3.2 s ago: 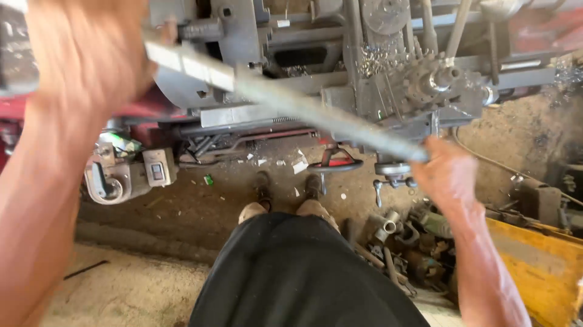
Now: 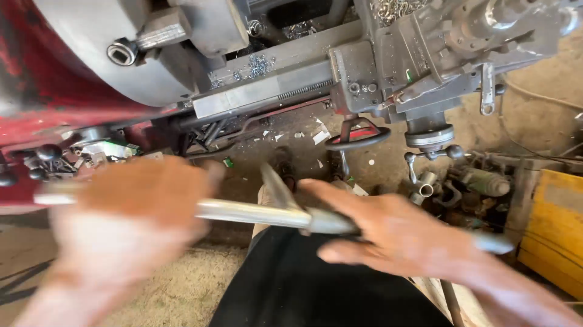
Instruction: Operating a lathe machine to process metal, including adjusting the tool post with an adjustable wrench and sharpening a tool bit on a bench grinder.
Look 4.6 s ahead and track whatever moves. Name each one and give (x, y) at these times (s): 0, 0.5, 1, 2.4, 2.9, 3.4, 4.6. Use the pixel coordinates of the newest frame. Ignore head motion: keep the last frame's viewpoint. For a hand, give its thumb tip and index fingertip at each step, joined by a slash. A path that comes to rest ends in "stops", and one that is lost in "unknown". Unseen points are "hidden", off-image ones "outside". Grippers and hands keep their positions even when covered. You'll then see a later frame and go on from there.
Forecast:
chuck key with long pipe extension: (305, 220) (361, 214) (387, 212) (565, 241) outside outside outside
adjustable wrench: (487, 84) (487, 84) (487, 84) (487, 84) (487, 84) (487, 84) (532, 66)
large round lathe chuck: (137, 45) (137, 45) (158, 75) (175, 16) (175, 16) (175, 16) hidden
right hand: (345, 240)/(350, 181) (355, 223)/(346, 209) (379, 220)/(370, 207) (528, 230)/(544, 203) outside outside (537, 80)/(505, 98)

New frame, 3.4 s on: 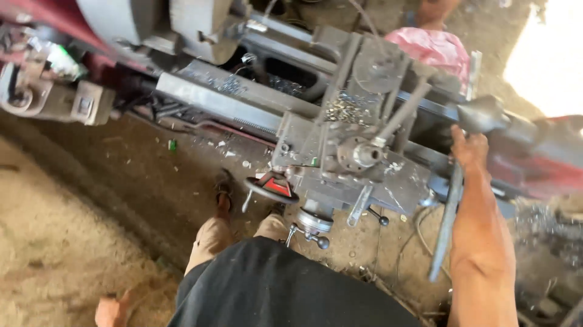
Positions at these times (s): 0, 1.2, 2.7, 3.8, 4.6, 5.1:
chuck key with long pipe extension: (461, 162) (437, 166) stops
adjustable wrench: (362, 200) (387, 218) (256, 198) (295, 225) (284, 220) (261, 192)
right hand: (457, 129)/(455, 150) (381, 228)/(362, 228) (280, 184)/(253, 189) (293, 208)/(282, 222) (386, 205)/(371, 211) (277, 74)/(287, 76)

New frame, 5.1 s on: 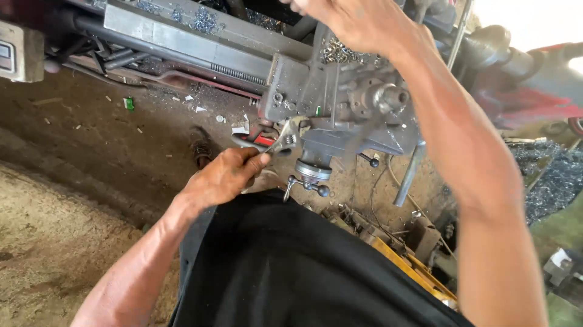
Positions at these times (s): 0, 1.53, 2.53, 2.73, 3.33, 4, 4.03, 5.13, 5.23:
adjustable wrench: (271, 150) (260, 121) (257, 109) (255, 109) (323, 120) (237, 152) (229, 150) (77, 108) (73, 110)
small metal tool bit: hidden hidden hidden (277, 82) (286, 86) outside outside hidden hidden
left hand: (269, 156)/(249, 178) (260, 125)/(248, 147) (231, 75)/(245, 107) (196, 36)/(215, 50) (285, 85)/(282, 94) outside outside outside outside

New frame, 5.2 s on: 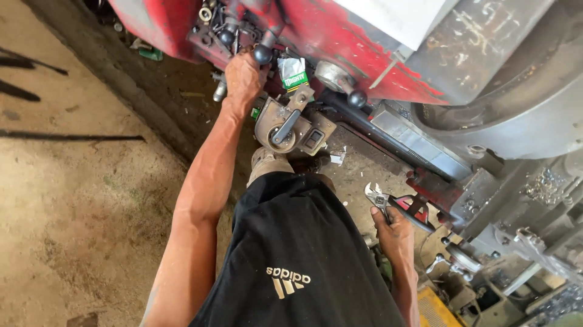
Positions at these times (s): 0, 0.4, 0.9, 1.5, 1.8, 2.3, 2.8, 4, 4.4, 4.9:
adjustable wrench: (386, 216) (398, 229) (497, 255) outside outside (582, 311) (572, 318) (580, 306) (574, 300) (563, 314)
small metal tool bit: hidden hidden (482, 263) outside outside outside (578, 324) outside (580, 312) (554, 315)
left hand: (268, 63)/(258, 53) (277, 63)/(267, 58) (485, 272)/(481, 261) outside outside outside (573, 318)/(577, 315) (582, 316)/outside (574, 309)/(578, 303) (541, 298)/(537, 293)
right hand: (374, 208)/(381, 225) (381, 217)/(386, 228) (471, 261)/(476, 241) outside outside (571, 309)/(571, 305) (562, 314)/(563, 322) (574, 300)/(560, 304) (569, 294)/(555, 300) (557, 308)/(543, 323)

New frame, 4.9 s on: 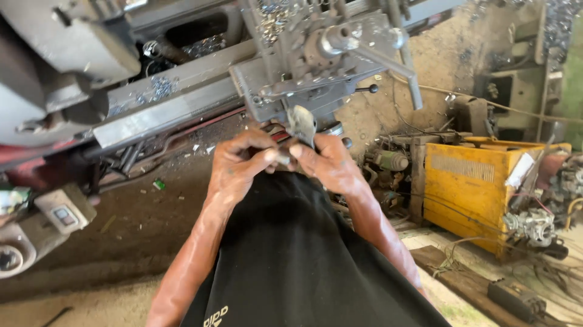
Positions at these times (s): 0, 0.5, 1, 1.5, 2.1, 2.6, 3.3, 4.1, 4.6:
adjustable wrench: (308, 141) (394, 71) (360, 46) hidden hidden hidden hidden hidden hidden
small metal tool bit: (283, 159) (249, 156) (237, 162) (321, 155) (503, 161) (563, 77) outside outside outside
left hand: (274, 151)/(272, 149) (243, 147)/(245, 148) (241, 169)/(239, 157) (320, 157)/(322, 150) (501, 161)/(495, 156) (566, 78)/(555, 81) outside outside outside
right hand: (292, 145)/(303, 169) (383, 84)/(383, 79) (353, 56)/(349, 52) (359, 146)/(353, 134) (508, 164)/(507, 159) (569, 80)/(569, 77) outside outside outside

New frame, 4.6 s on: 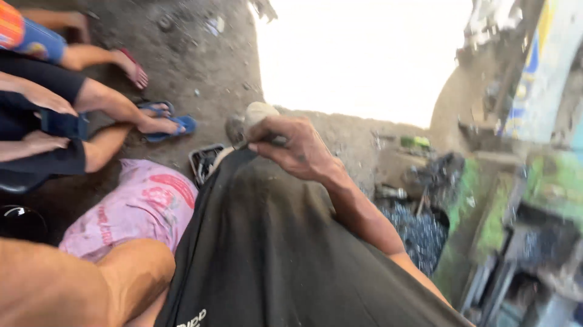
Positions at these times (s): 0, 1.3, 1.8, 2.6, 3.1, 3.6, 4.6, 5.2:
right hand: (248, 146)/(247, 140) outside outside unknown

